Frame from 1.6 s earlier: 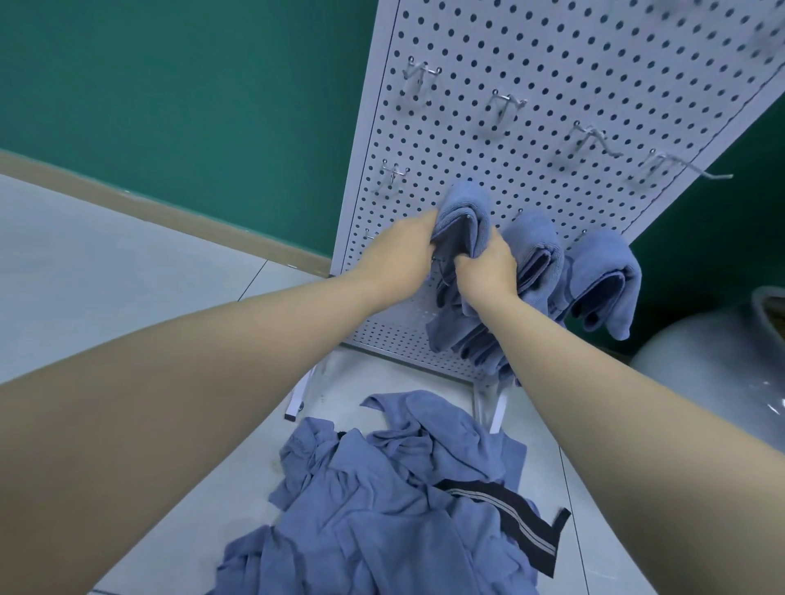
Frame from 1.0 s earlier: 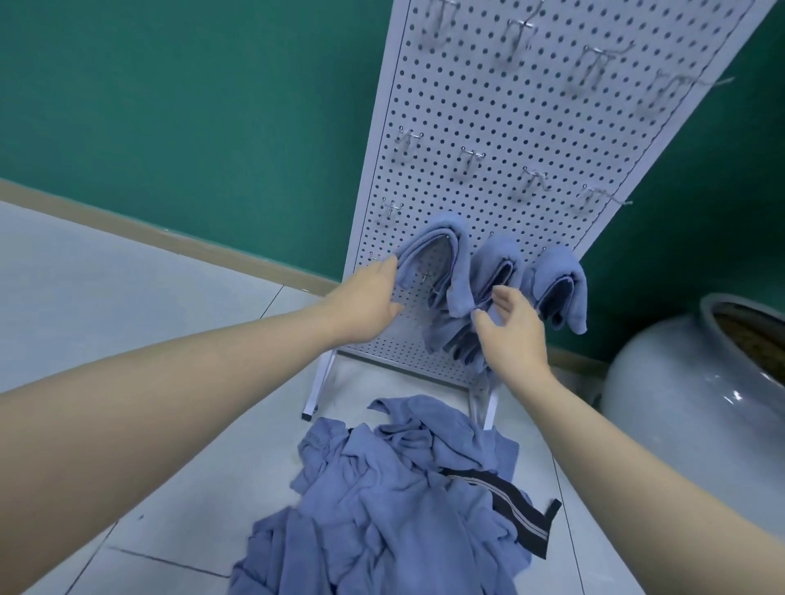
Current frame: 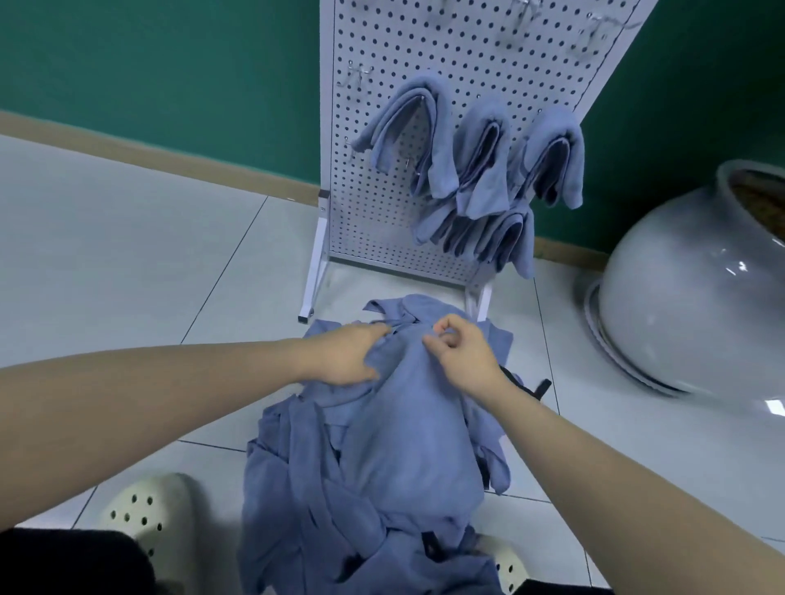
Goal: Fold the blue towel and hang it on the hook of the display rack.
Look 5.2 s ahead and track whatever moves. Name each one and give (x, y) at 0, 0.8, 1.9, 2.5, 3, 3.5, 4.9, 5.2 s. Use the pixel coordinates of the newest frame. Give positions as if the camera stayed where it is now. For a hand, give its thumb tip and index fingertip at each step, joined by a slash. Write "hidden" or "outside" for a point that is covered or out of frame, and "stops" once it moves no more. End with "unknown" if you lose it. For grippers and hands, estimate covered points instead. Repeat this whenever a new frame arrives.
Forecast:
blue towel: (411, 423) (433, 291) (357, 306) (384, 300) (463, 270) (488, 242) (464, 276) (415, 304)
left hand: (376, 374)/(385, 334) (436, 200)/(395, 184) (307, 121)/(328, 131) (302, 157)/(300, 162) (359, 234)/(350, 251) (375, 251)/(402, 257) (378, 280)/(397, 290) (335, 210)/(366, 221)
right hand: (427, 339)/(436, 342) (483, 209)/(497, 166) (387, 356)/(383, 340) (441, 265)/(416, 276) (569, 123)/(521, 117) (620, 75)/(559, 63) (562, 146)/(530, 140) (536, 189)/(513, 224)

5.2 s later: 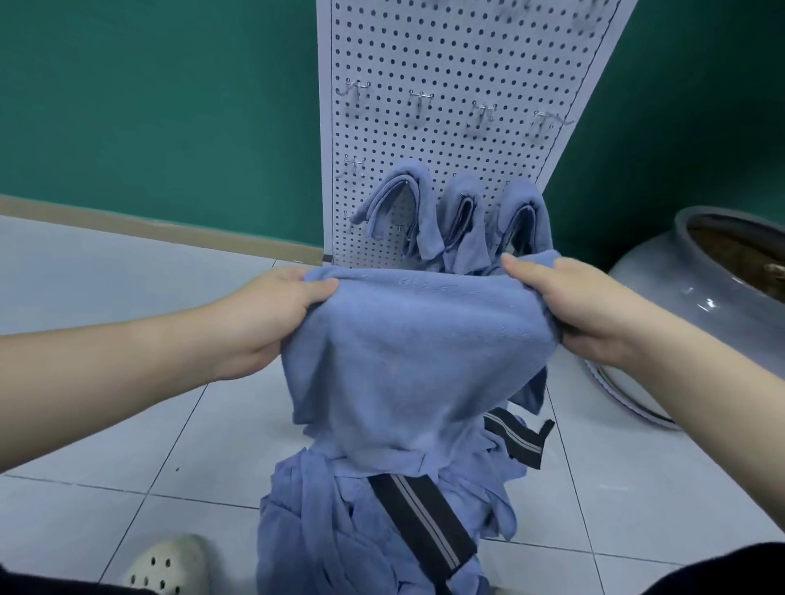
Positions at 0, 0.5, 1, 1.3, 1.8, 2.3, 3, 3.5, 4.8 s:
blue towel: (411, 356) (378, 334) (378, 322) (390, 335) (398, 325) (404, 298) (388, 348) (387, 365) (392, 326)
left hand: (337, 285)/(363, 291) (286, 228)/(309, 243) (287, 209)/(313, 226) (307, 278)/(312, 266) (321, 243)/(324, 254) (295, 222)/(313, 222) (288, 286)/(266, 291) (385, 272)/(375, 282) (370, 237)/(352, 248)
right hand: (499, 258)/(485, 286) (504, 313)/(474, 312) (511, 247)/(495, 246) (522, 260)/(511, 270) (522, 269)/(514, 268) (559, 218)/(560, 239) (493, 291)/(483, 289) (418, 278)/(409, 279) (476, 221)/(458, 257)

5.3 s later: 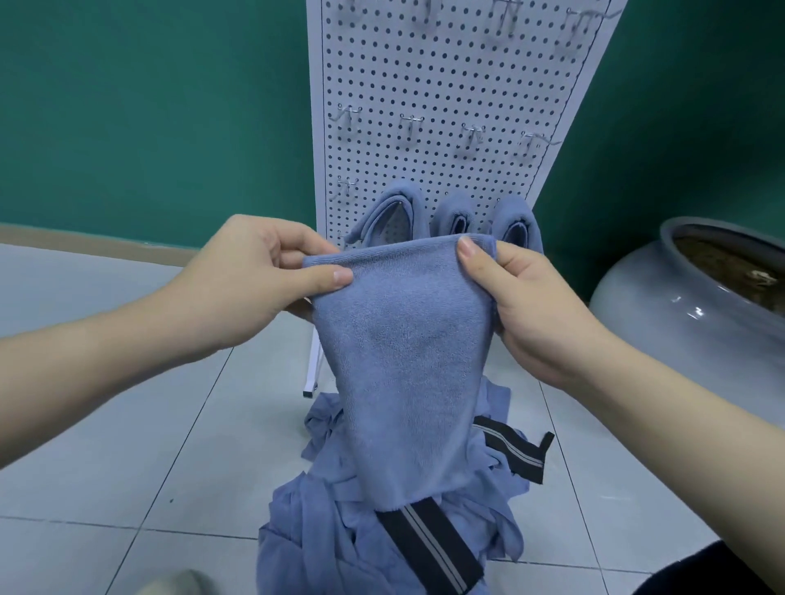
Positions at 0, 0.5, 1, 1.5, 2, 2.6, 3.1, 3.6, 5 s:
blue towel: (405, 356) (386, 332) (376, 324) (416, 310) (405, 333) (449, 312) (430, 330) (359, 332) (362, 313)
left hand: (346, 275)/(346, 274) (374, 302)/(380, 285) (384, 268)/(373, 248) (411, 285)/(423, 259) (434, 309)/(439, 303) (395, 403)/(406, 405) (419, 355)/(430, 355) (375, 326)/(390, 324) (363, 296)/(364, 283)
right hand: (465, 244)/(434, 262) (449, 251)/(416, 261) (437, 252)/(403, 262) (453, 233)/(418, 251) (435, 232)/(415, 222) (560, 182)/(540, 187) (500, 227)/(482, 238) (459, 301)/(467, 283) (375, 274)/(394, 289)

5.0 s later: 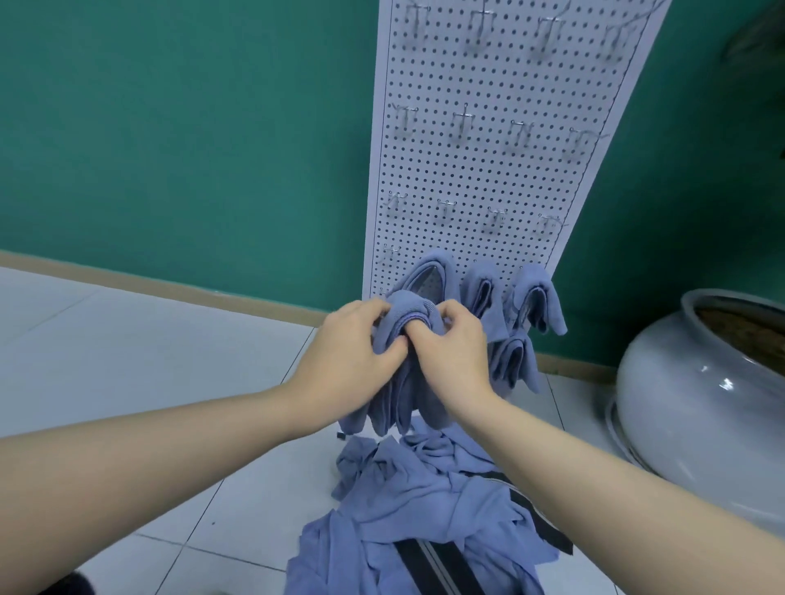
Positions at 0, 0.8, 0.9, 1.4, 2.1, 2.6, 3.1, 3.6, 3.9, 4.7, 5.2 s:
blue towel: (402, 350) (373, 268) (374, 268) (383, 263) (385, 266) stops
blue towel with printed logo: hidden hidden hidden hidden hidden (400, 471) (429, 499) (433, 451) (436, 397) (452, 363) (422, 380)
left hand: (404, 337)/(405, 327) (348, 259)/(350, 271) (354, 259)/(355, 270) (370, 270)/(374, 276) (366, 318)/(358, 318) (359, 387)/(349, 379) (412, 520)/(404, 497) (411, 456)/(408, 461) (413, 368)/(413, 372) (415, 370)/(427, 352) (394, 365)/(405, 375)
right hand: (413, 321)/(428, 333) (389, 262)/(388, 264) (395, 261)/(393, 262) (405, 270)/(396, 266) (410, 297)/(409, 301) (445, 381)/(447, 383) (449, 541)/(448, 495) (453, 435)/(454, 448) (459, 348)/(462, 367) (519, 286)/(538, 316) (486, 343)/(514, 364)

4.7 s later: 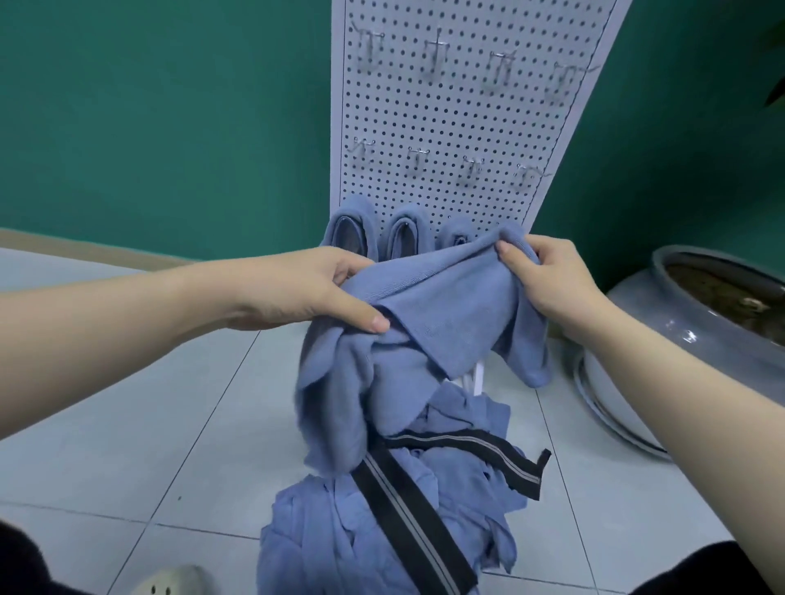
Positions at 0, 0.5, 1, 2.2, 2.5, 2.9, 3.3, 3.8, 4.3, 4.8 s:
blue towel with printed logo: (423, 325) (391, 345) (336, 389) (374, 342) (381, 334) (381, 357) (388, 330) (392, 354) (389, 338) (385, 349)
left hand: (381, 335)/(396, 315) (361, 330)/(373, 340) (366, 310)/(372, 324) (329, 277)/(322, 282) (348, 266)/(361, 293) (333, 280)/(342, 294) (318, 248)/(331, 264) (323, 278)/(333, 293) (308, 257)/(320, 273) (306, 250)/(320, 269)
right hand: (497, 240)/(516, 273) (460, 304)/(490, 325) (382, 372)/(385, 399) (442, 295)/(414, 291) (449, 285)/(418, 283) (462, 280)/(435, 282) (487, 278)/(467, 286) (488, 294)/(480, 293) (488, 302)/(488, 290) (496, 300)/(491, 291)

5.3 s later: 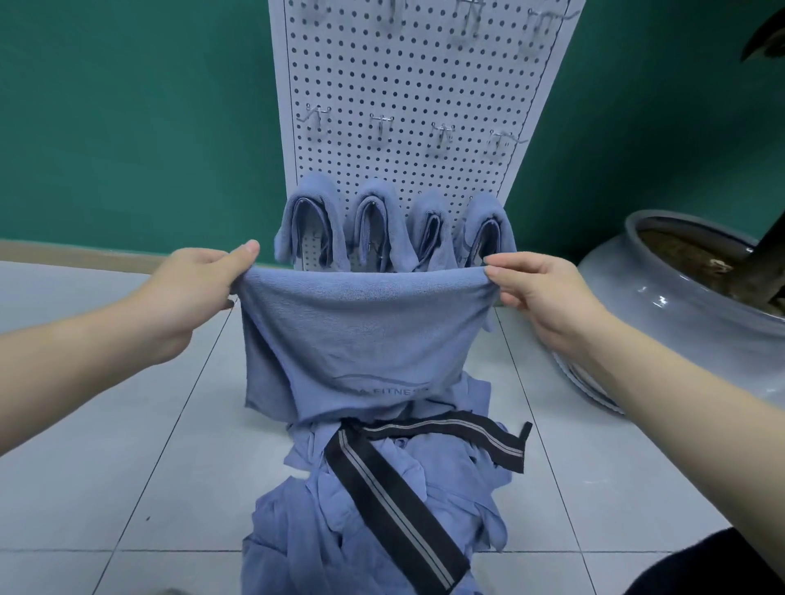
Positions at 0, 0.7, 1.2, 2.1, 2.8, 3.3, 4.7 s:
blue towel with printed logo: (358, 341) (344, 326) (296, 345) (356, 366) (372, 387) (390, 389) (366, 343)
left hand: (256, 240)/(254, 283) (233, 220)/(233, 237) (214, 195)/(207, 215) (302, 266)/(284, 269) (372, 319)/(411, 316) (366, 326)/(377, 272) (342, 297)/(297, 280)
right hand: (485, 272)/(485, 263) (480, 271)/(477, 247) (430, 319)/(416, 341) (422, 292)/(437, 319) (375, 286)/(376, 323) (408, 261)/(426, 303) (432, 243)/(420, 273)

